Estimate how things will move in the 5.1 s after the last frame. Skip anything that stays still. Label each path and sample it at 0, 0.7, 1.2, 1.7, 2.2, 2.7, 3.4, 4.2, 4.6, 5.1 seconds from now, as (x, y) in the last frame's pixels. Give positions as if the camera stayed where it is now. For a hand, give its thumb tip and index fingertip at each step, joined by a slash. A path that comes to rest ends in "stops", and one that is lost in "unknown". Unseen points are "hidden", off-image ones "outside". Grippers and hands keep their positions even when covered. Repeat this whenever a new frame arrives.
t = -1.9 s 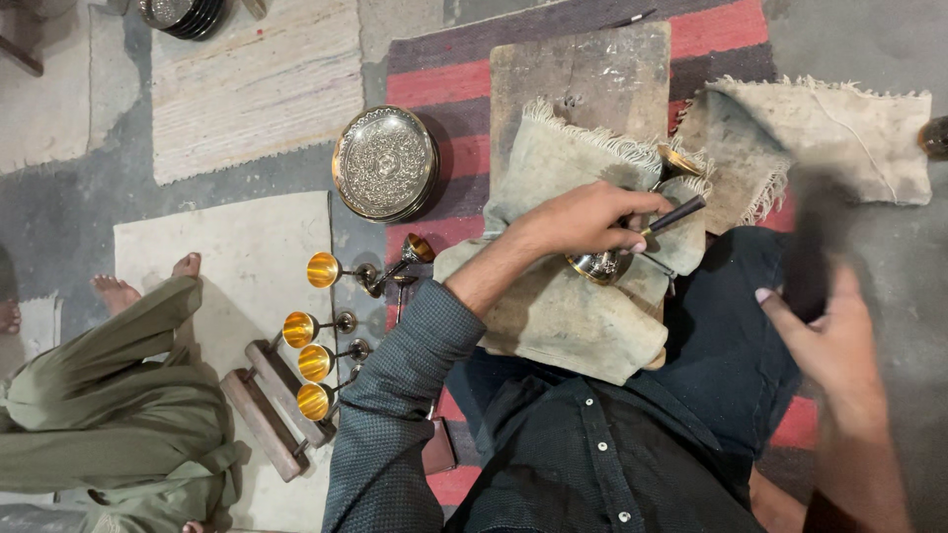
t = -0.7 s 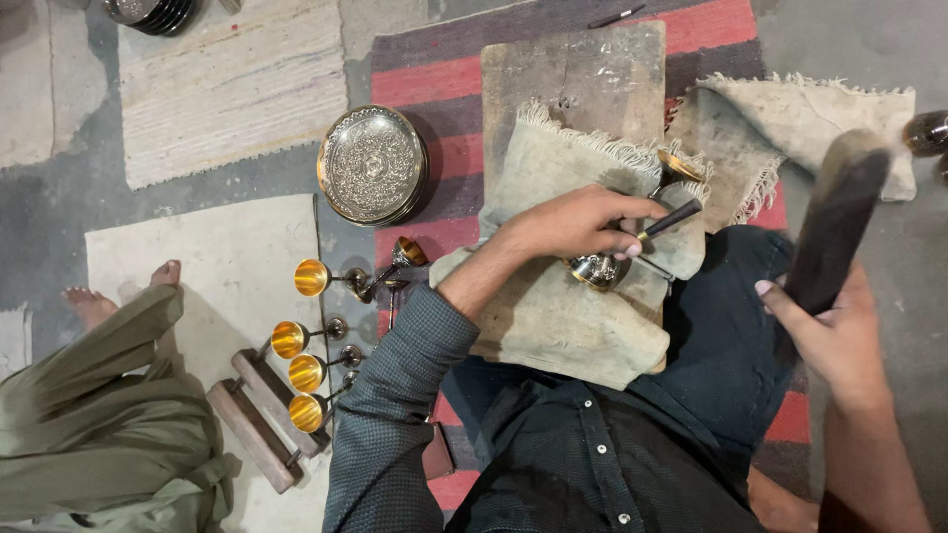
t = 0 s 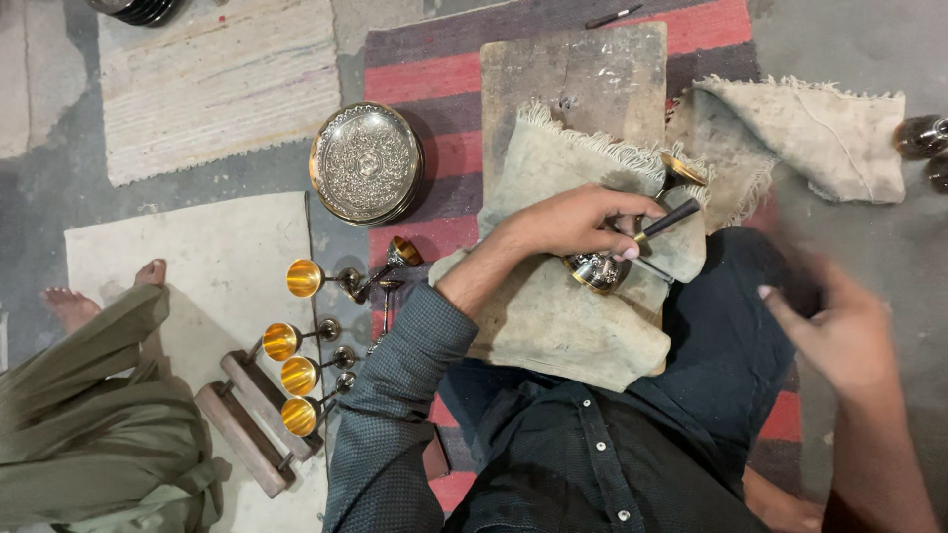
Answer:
dark wooden striking stick: (792, 266) (769, 244) (805, 231) (863, 228) (783, 304) (798, 304) (769, 309) (782, 298) (787, 298) (771, 299)
dark metal engraving chisel: (662, 222) (660, 220) (662, 221) (659, 222) (642, 219) (674, 258) (676, 251) (679, 251) (676, 250) (671, 251)
engraved black and brass goblet: (603, 266) (604, 267) (606, 266) (606, 265) (609, 269) (641, 200) (642, 195) (646, 198) stops
left hand: (638, 256)/(670, 212) (637, 253)/(671, 220) (638, 252)/(672, 217) (633, 249)/(668, 213) (629, 258)/(644, 222) (644, 270)/(680, 248) (640, 264)/(676, 245) (648, 267)/(678, 247) (643, 270)/(678, 245) (638, 273)/(672, 241)
right hand: (766, 288)/(803, 263) (780, 286)/(815, 244) (788, 282)/(828, 244) (785, 276)/(830, 243) (739, 354)/(773, 312) (718, 350)/(766, 311) (728, 331)/(772, 294) (741, 335)/(785, 302) (751, 336)/(792, 306) (757, 331)/(799, 298)

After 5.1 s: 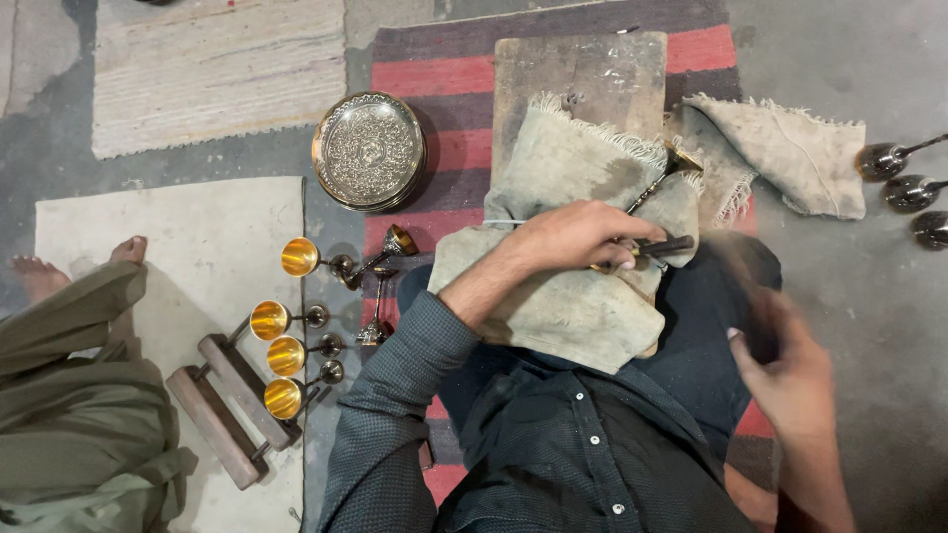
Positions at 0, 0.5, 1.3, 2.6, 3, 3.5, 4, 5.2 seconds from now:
dark wooden striking stick: (748, 301) (774, 293) (751, 270) (765, 212) (771, 192) (737, 198) (714, 212) (733, 121)
dark metal engraving chisel: (661, 247) (654, 243) (639, 237) (621, 222) (614, 221) (609, 217) (606, 216) (529, 212)
engraved black and brass goblet: (640, 203) (617, 254) (609, 257) (608, 253) (608, 254) (606, 252) stops
left hand: (629, 267)/(661, 238) (625, 260)/(659, 233) (616, 260)/(642, 229) (606, 249)/(629, 222) (603, 247)/(624, 222) (602, 246)/(619, 218) (598, 243)/(616, 214) (536, 239)/(542, 212)
right hand: (735, 330)/(773, 300) (739, 323)/(779, 289) (751, 314)/(782, 256) (753, 269)/(780, 215) (753, 259)/(759, 194) (757, 249)/(772, 180) (754, 247)/(749, 187) (673, 172)/(713, 125)

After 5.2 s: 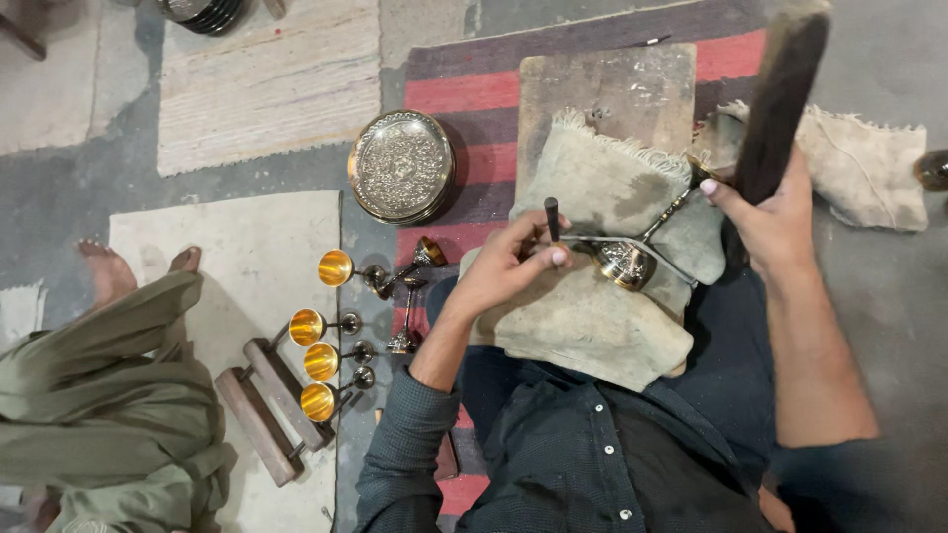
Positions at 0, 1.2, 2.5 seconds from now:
dark wooden striking stick: (770, 130) (851, 268) (817, 272)
dark metal engraving chisel: (554, 225) (681, 227) (683, 230)
engraved black and brass goblet: (633, 259) (611, 275) (614, 275)
left hand: (561, 253)/(567, 225) (659, 254)/(681, 218) (661, 258)/(686, 224)
right hand: (705, 184)/(749, 134) (770, 306)/(806, 273) (769, 302)/(803, 268)

